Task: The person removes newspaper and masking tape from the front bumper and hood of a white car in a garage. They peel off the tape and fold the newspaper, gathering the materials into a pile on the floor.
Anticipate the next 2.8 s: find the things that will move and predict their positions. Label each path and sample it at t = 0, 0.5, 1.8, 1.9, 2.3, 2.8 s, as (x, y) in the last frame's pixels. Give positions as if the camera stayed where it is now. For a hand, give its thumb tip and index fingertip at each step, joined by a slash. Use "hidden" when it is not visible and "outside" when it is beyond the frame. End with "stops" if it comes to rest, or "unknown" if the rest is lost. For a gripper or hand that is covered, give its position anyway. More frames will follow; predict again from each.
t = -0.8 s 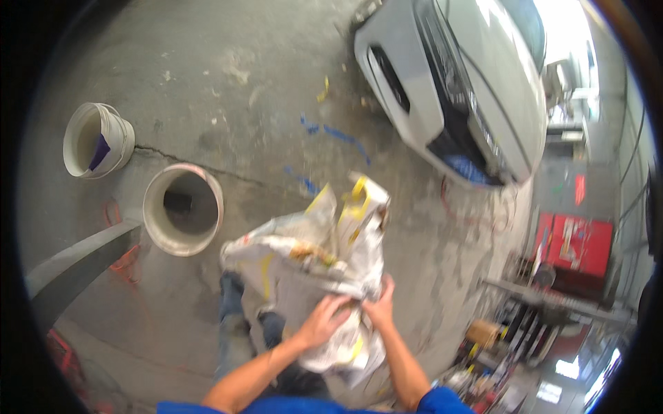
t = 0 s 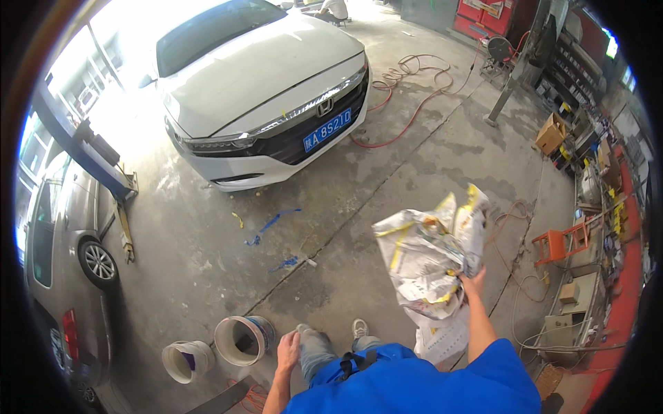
crumpled newspaper with masking tape: (433, 264) (461, 294) (458, 185) (458, 178) (463, 168) (467, 164)
left hand: (299, 336)/(298, 332) (321, 321)/(331, 330) (369, 212)/(367, 229) (355, 197)/(356, 209) (296, 137)/(294, 140) (284, 131)/(281, 136)
right hand: (461, 274)/(486, 264) (480, 311)/(502, 311) (485, 197)/(496, 194) (485, 189)/(495, 186) (489, 169)/(498, 165) (494, 164)/(506, 157)

